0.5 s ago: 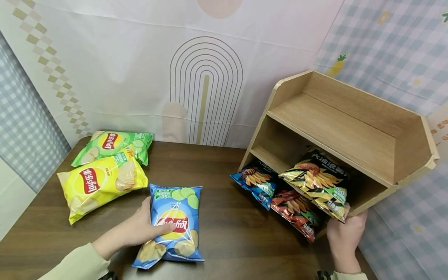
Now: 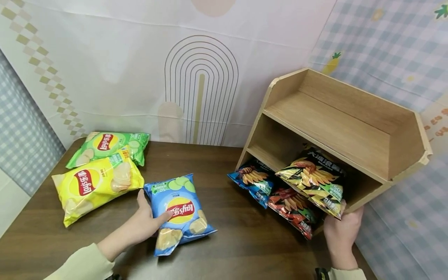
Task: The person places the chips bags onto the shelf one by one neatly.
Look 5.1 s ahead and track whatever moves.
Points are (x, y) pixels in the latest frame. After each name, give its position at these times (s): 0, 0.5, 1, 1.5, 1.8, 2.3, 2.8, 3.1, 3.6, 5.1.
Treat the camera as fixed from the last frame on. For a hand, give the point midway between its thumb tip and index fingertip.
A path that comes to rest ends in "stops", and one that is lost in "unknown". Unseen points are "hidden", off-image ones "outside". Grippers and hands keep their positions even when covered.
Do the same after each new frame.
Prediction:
blue Lay's chips bag: (178, 213) (183, 214) (186, 216) (180, 224) (178, 224) (179, 225) (179, 225) (185, 216) (230, 185) (271, 164)
left hand: (158, 200) (189, 191) (187, 194) (175, 208) (180, 208) (172, 218) (174, 217) (180, 209) (220, 182) (253, 160)

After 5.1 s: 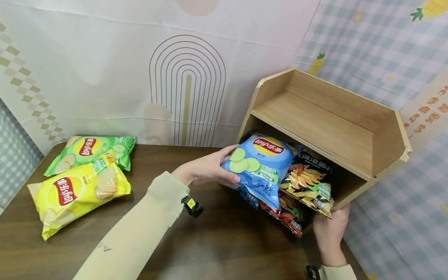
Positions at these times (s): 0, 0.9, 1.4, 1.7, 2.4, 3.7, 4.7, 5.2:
blue Lay's chips bag: (260, 164) (259, 155) (265, 147) stops
yellow Lay's chips bag: (77, 192) (77, 192) (77, 192) (77, 192) (77, 192) (107, 206) (140, 210) (141, 210)
left hand: (242, 161) (240, 167) (255, 161) (246, 166) (167, 185) (126, 194) (134, 189) (120, 195)

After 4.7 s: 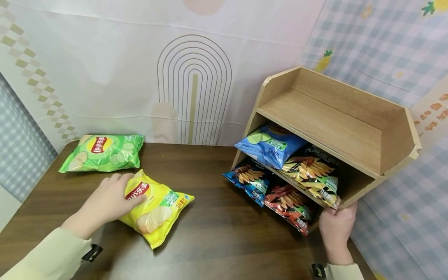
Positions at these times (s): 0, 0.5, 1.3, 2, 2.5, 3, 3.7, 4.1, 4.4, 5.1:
yellow Lay's chips bag: (148, 205) (149, 206) (153, 206) (156, 207) (156, 207) (161, 205) (252, 165) (324, 149) (330, 149) (324, 146)
left hand: (143, 186) (130, 191) (144, 182) (147, 199) (149, 199) (153, 192) (236, 157) (301, 139) (305, 139) (294, 133)

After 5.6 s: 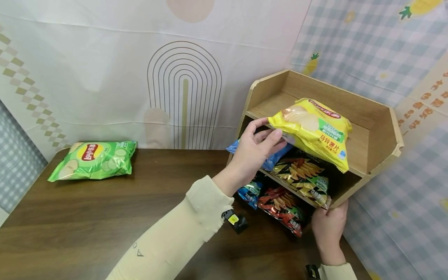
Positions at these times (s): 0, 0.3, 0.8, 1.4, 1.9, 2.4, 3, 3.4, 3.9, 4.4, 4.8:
yellow Lay's chips bag: (311, 130) (311, 129) (318, 134) (322, 132) (339, 132) stops
left hand: (277, 125) (276, 124) (282, 128) (287, 135) (308, 152) (262, 151) (157, 164) (135, 162) (129, 164) (125, 170) (122, 181)

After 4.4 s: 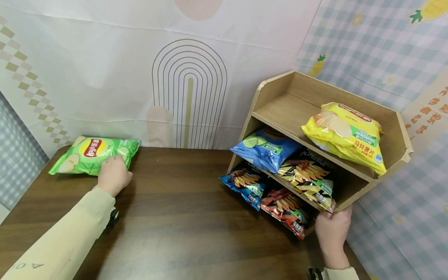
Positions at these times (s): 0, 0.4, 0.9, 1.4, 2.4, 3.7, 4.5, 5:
green Lay's chips bag: (96, 156) (101, 159) (135, 182) (135, 185) (135, 187) (180, 174) (289, 127) (294, 123)
left hand: (128, 169) (124, 180) (119, 209) (114, 183) (130, 188) (165, 168) (261, 120) (261, 114)

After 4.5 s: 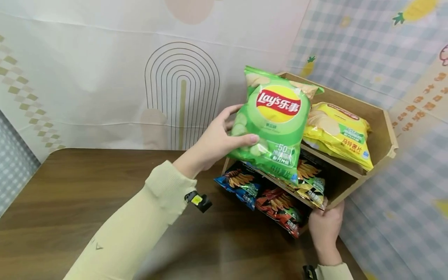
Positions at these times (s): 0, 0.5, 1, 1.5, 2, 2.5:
green Lay's chips bag: (273, 124) (276, 119) (275, 118) (278, 110) (280, 109) (283, 105)
left hand: (252, 120) (252, 114) (253, 119) (254, 117) (268, 130) (273, 134)

